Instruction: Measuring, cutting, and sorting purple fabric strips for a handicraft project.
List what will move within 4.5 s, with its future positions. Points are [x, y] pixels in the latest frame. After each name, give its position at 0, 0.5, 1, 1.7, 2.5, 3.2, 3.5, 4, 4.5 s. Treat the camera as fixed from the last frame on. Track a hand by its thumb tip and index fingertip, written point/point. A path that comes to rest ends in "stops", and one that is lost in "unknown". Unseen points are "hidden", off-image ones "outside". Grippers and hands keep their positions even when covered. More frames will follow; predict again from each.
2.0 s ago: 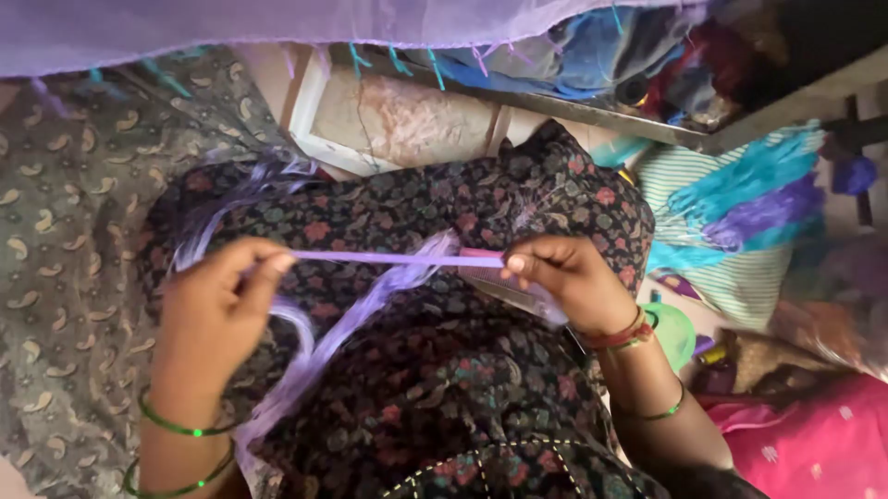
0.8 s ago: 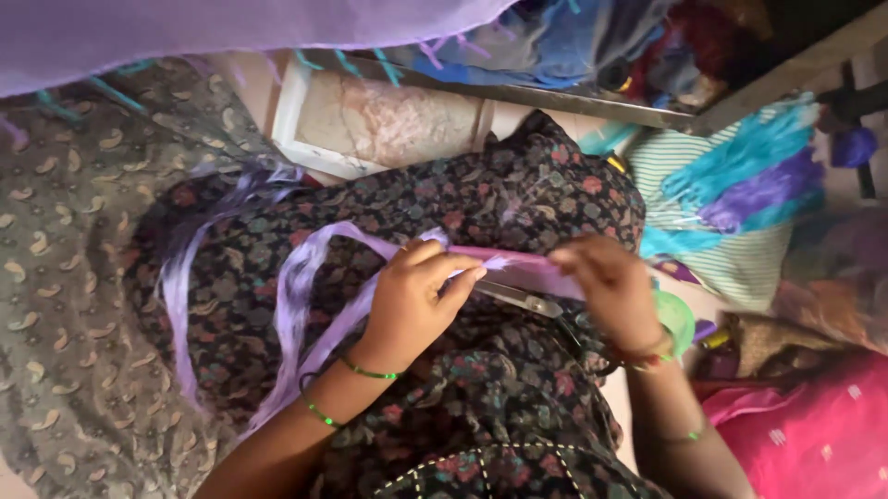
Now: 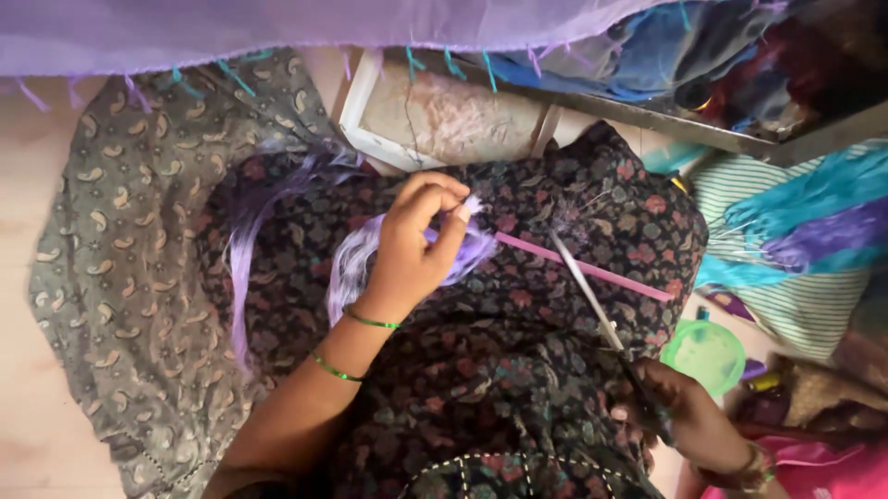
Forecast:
lavender thread bundle: [358, 256] [355, 252] [357, 254] [457, 196] [456, 207] [368, 256] [356, 247] [374, 238] [375, 225]
black-handled scissors: [612, 333] [536, 295] [574, 302] [580, 294] stops
left hand: [464, 211]/[453, 215] [466, 209]/[462, 217] [466, 216]/[465, 225] [447, 204]/[440, 214] [445, 217]/[443, 224] [446, 236]/[448, 238] [429, 239]/[429, 239] [456, 237]/[456, 237] [458, 219]/[458, 219]
right hand: [624, 407]/[617, 386] [573, 372]/[555, 361] [580, 379]/[588, 364] [682, 348]/[681, 344] [704, 359]/[704, 358] [639, 231]/[636, 223] [641, 221]/[641, 214] [689, 244]/[683, 243] [726, 345]/[724, 331]

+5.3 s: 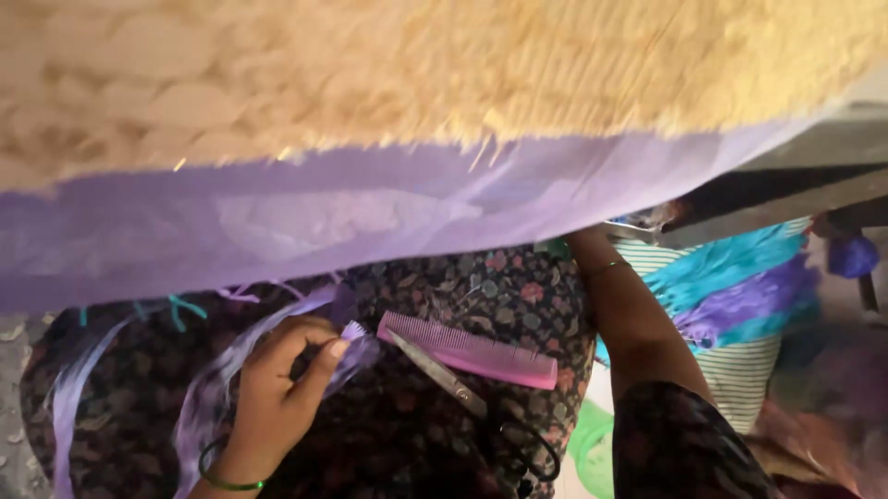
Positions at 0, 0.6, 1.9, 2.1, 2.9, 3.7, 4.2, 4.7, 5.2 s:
lavender thread bundle: [229, 353] [223, 372] [211, 385] [219, 373] [219, 395] [209, 378] [218, 359] [213, 368] [206, 383]
long metal needle: hidden hidden hidden hidden [596, 271] [520, 310] stops
left hand: [342, 344]/[332, 344] [343, 343]/[334, 343] [319, 370]/[310, 367] [325, 367]/[317, 364] [338, 374]/[328, 375] [327, 368]/[317, 370] [330, 346]/[321, 343] [341, 345]/[332, 339] [344, 349]/[335, 348]
right hand: [554, 182]/[557, 158] [532, 229]/[537, 197] [581, 237]/[582, 224] [568, 253]/[573, 244] [601, 285]/[603, 276] [574, 256]/[571, 232] [534, 185]/[538, 181] [530, 211]/[532, 206] [548, 252]/[549, 246]

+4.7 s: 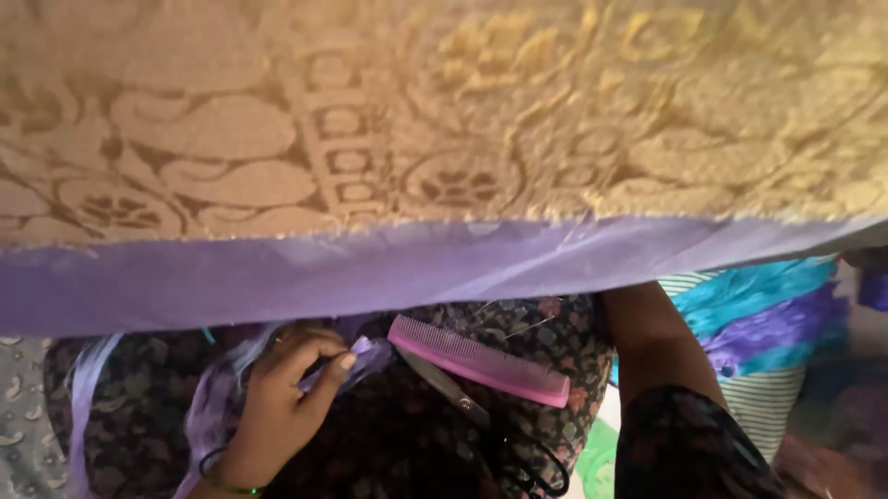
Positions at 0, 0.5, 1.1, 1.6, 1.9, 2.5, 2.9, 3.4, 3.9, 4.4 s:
lavender thread bundle: [222, 374] [214, 388] [235, 368] [235, 385] [214, 406] [232, 381] [174, 435] [164, 430] [161, 438] [157, 440]
long metal needle: hidden hidden hidden hidden hidden hidden hidden hidden [339, 433] [357, 423]
left hand: [347, 359]/[339, 352] [349, 362]/[340, 360] [361, 362]/[352, 357] [352, 361]/[343, 356] [335, 362]/[330, 340] [339, 394]/[328, 390] [300, 404]/[291, 399] [330, 408]/[334, 403] [316, 435]/[322, 430] [326, 456]/[326, 428]
right hand: [545, 228]/[548, 223] [562, 270]/[563, 264] [584, 291]/[585, 285] [558, 251]/[557, 246] [553, 192]/[551, 190] [582, 245]/[582, 233] [603, 278]/[600, 267] [566, 346]/[572, 331] [364, 432]/[345, 414] [359, 425]/[363, 423]

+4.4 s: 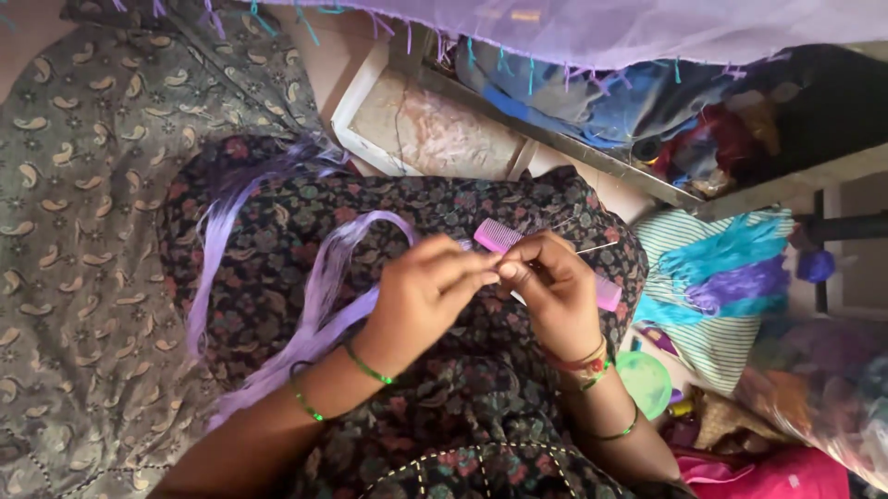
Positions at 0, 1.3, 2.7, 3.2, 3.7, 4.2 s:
lavender thread bundle: [337, 249] [336, 263] [326, 265] [322, 266] [507, 302] [479, 147]
long metal needle: [499, 266] [491, 273] [490, 293] [502, 303] [657, 190] [537, 119]
left hand: [489, 279]/[485, 259] [474, 262]/[480, 254] [486, 306]/[487, 299] [485, 297]/[485, 293] [494, 330]/[499, 311] outside/[563, 25]
right hand: [503, 267]/[504, 268] [493, 300]/[496, 291] [495, 287]/[499, 282] [510, 281]/[504, 262] [686, 182]/[692, 183] [475, 209]/[472, 196]

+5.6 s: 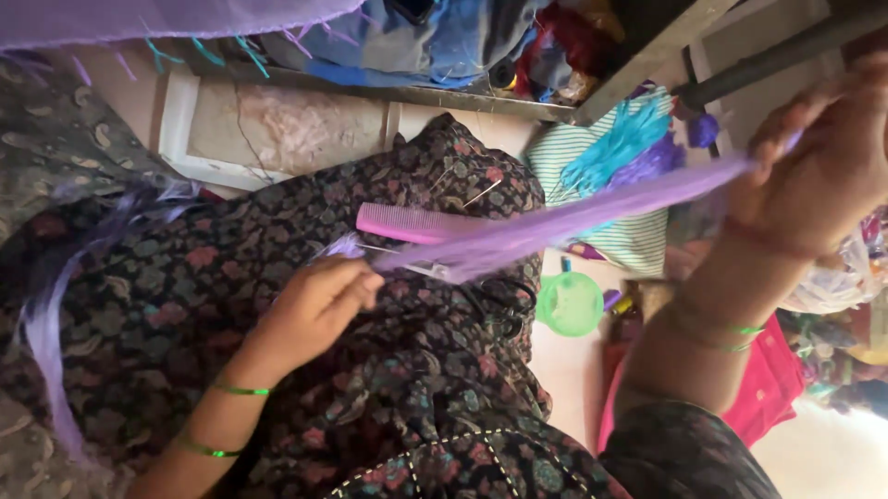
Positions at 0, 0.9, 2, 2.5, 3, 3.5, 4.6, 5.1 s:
lavender thread bundle: [569, 222] [644, 153] hidden hidden hidden hidden hidden hidden
lavender thread bundle: [337, 249] [337, 249] [259, 313] [271, 329] [257, 323] [287, 292] [451, 249] [660, 320]
left hand: [374, 283]/[365, 295] [143, 248]/[172, 232] [261, 348]/[274, 339] [260, 310]/[294, 343] [254, 289]/[292, 302] [302, 294]/[325, 312] [352, 300]/[337, 264] [383, 276]/[388, 253]
right hand: [887, 96]/[851, 80] [585, 177]/[588, 171] [291, 269]/[285, 257] [296, 318]/[294, 318] [302, 297]/[266, 252] [326, 283]/[287, 251] [620, 171]/[571, 206] unknown

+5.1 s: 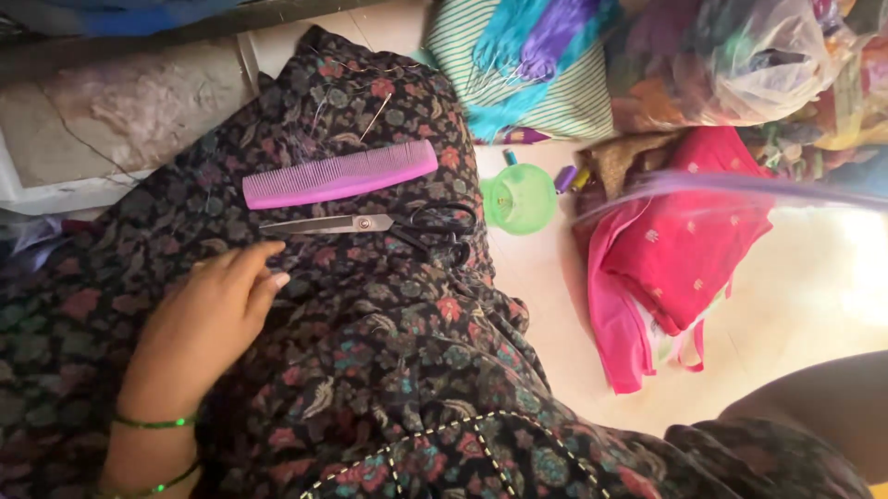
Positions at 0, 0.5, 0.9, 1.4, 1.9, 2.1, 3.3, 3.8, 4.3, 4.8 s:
lavender thread bundle: [607, 211] [690, 201] [680, 209] [657, 228] [593, 281] stops
lavender thread bundle: [35, 243] [35, 243] [35, 243] [35, 435] [137, 354] [125, 345] [289, 290] [278, 288] [315, 280] [258, 269]
pink comb: [340, 175] [340, 175] [340, 175] [340, 175] [340, 175] [340, 175] [340, 175] [280, 233] [342, 295] [474, 113]
left hand: [277, 277]/[275, 249] [226, 362]/[218, 340] outside [47, 448]/[33, 439] [66, 402]/[61, 384] [65, 382]/[57, 378] [277, 305]/[287, 305] [285, 293]/[285, 296] [312, 303]/[303, 291] [243, 293]/[251, 297]

